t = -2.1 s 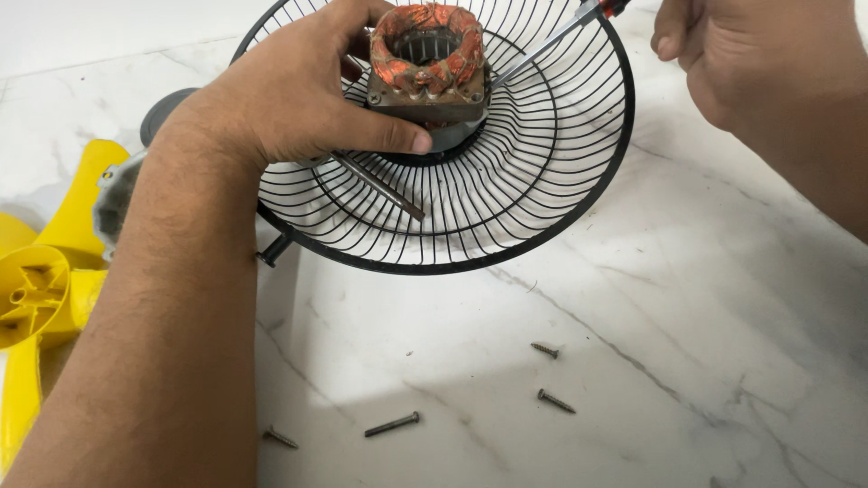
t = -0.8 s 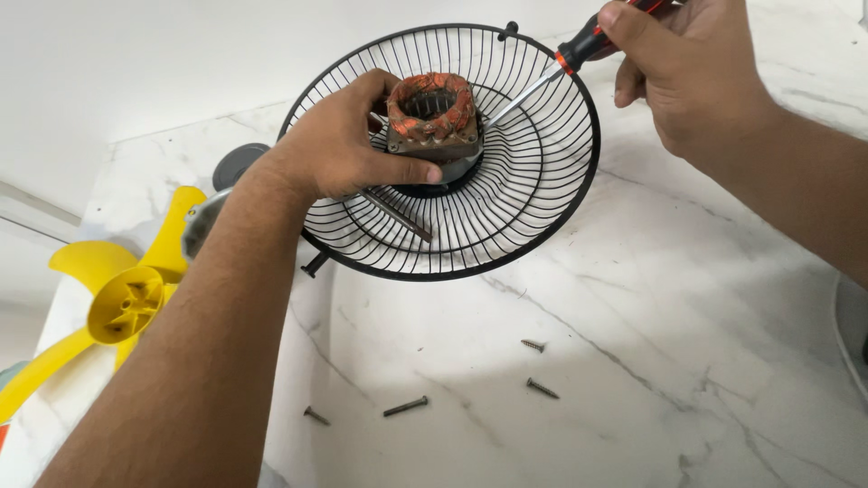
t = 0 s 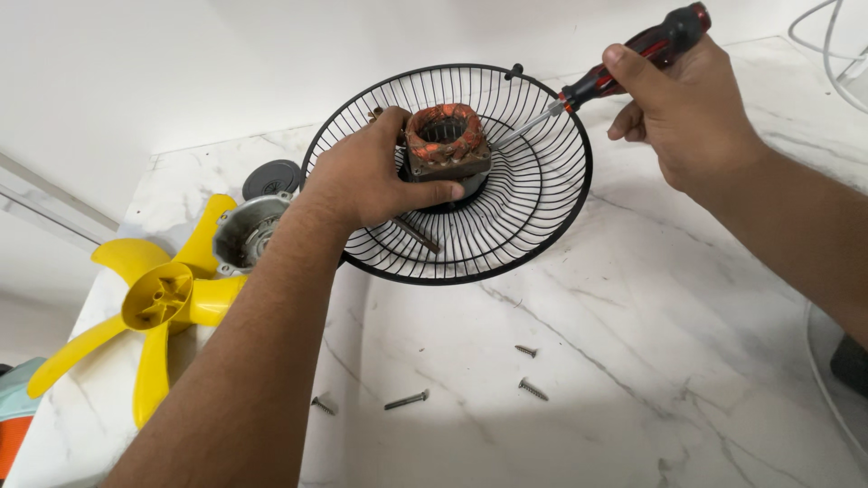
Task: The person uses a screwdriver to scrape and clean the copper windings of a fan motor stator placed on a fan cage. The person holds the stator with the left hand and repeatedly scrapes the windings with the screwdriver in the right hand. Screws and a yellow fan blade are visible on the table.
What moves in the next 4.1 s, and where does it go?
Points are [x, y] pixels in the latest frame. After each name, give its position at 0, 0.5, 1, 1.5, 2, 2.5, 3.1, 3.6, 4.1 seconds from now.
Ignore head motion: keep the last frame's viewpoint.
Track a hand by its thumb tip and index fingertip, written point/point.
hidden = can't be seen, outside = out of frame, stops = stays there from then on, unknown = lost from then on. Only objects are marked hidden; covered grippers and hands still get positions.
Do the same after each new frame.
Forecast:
right hand: [615, 53]/[627, 55] [627, 47]/[633, 47] [637, 56]/[638, 70] [630, 52]/[646, 67] [660, 56]/[650, 52] [643, 51]/[642, 60] [662, 58]/[650, 56] [647, 47]/[643, 61] [651, 50]/[645, 59]

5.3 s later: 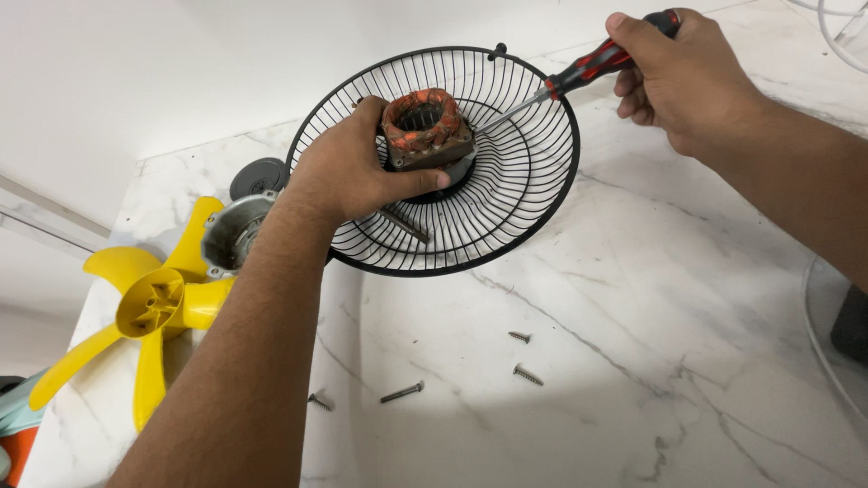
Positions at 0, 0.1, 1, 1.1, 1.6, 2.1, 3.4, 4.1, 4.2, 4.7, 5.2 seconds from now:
right hand: [620, 24]/[624, 53] [624, 21]/[627, 46] [673, 6]/[637, 31] [651, 25]/[634, 16] [633, 9]/[633, 35] [641, 13]/[635, 31] [633, 14]/[627, 23] [625, 8]/[627, 32] [632, 11]/[627, 30] [632, 21]/[623, 26] [632, 33]/[621, 21]

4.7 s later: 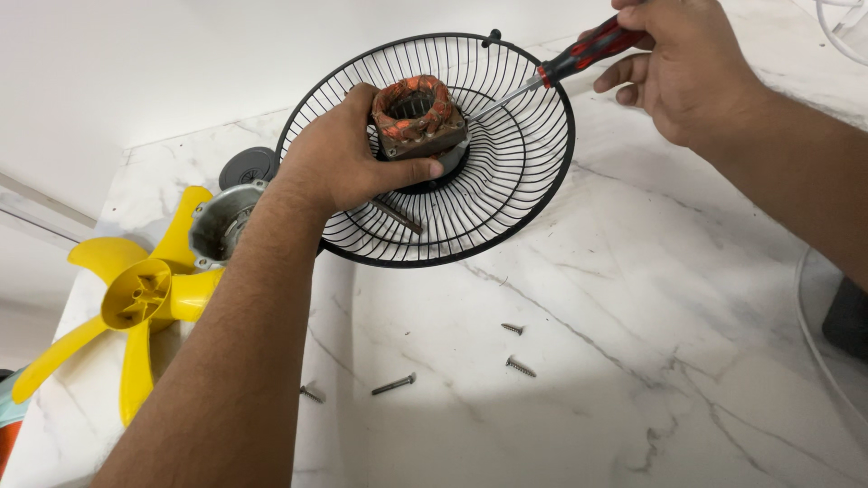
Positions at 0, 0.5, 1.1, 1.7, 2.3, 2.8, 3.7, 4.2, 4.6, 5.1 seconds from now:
right hand: [631, 11]/[621, 16] [631, 23]/[620, 12] [636, 29]/[625, 9] [633, 25]/[626, 16] [619, 13]/[620, 21] [626, 11]/[624, 25] [638, 10]/[631, 40] [628, 13]/[633, 36] [637, 25]/[638, 25] [640, 12]/[636, 13]

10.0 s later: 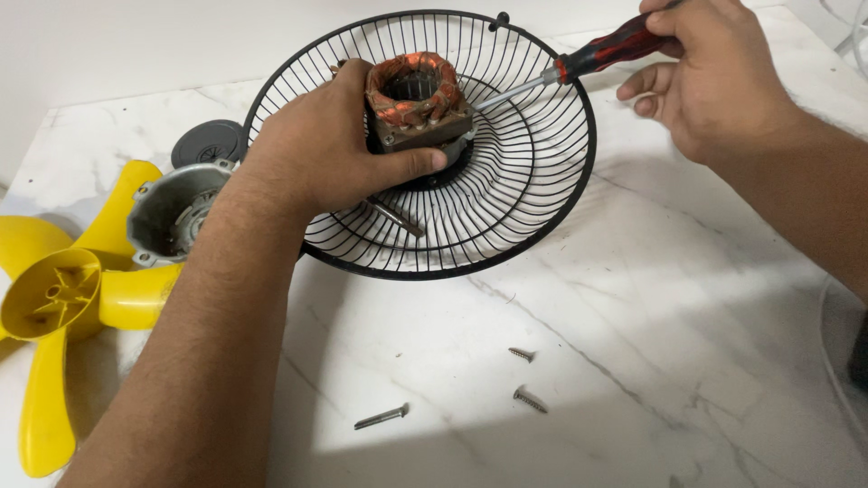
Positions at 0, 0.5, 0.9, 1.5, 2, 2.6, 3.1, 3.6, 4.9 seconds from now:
right hand: [665, 20]/[652, 20] [662, 19]/[654, 15] [668, 12]/[659, 19] [666, 21]/[652, 21] [659, 18]/[652, 6] [660, 9]/[657, 4] [652, 8]/[650, 29] [657, 16]/[645, 36] [665, 9]/[651, 37]

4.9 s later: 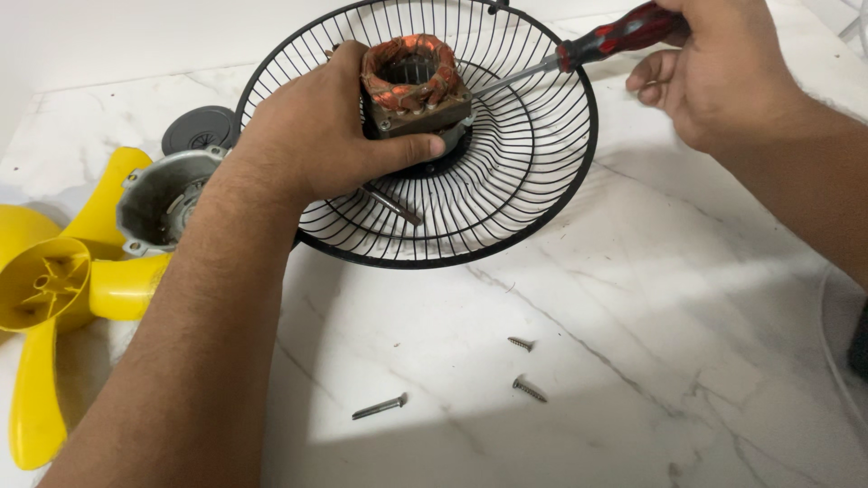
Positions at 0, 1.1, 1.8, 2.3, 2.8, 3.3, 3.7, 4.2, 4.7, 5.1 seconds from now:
right hand: outside/[653, 14] outside/[660, 3] outside/[659, 1] outside [665, 1]/[651, 5] outside outside/[661, 15] outside/[647, 6] outside/[651, 7] outside/[655, 6]

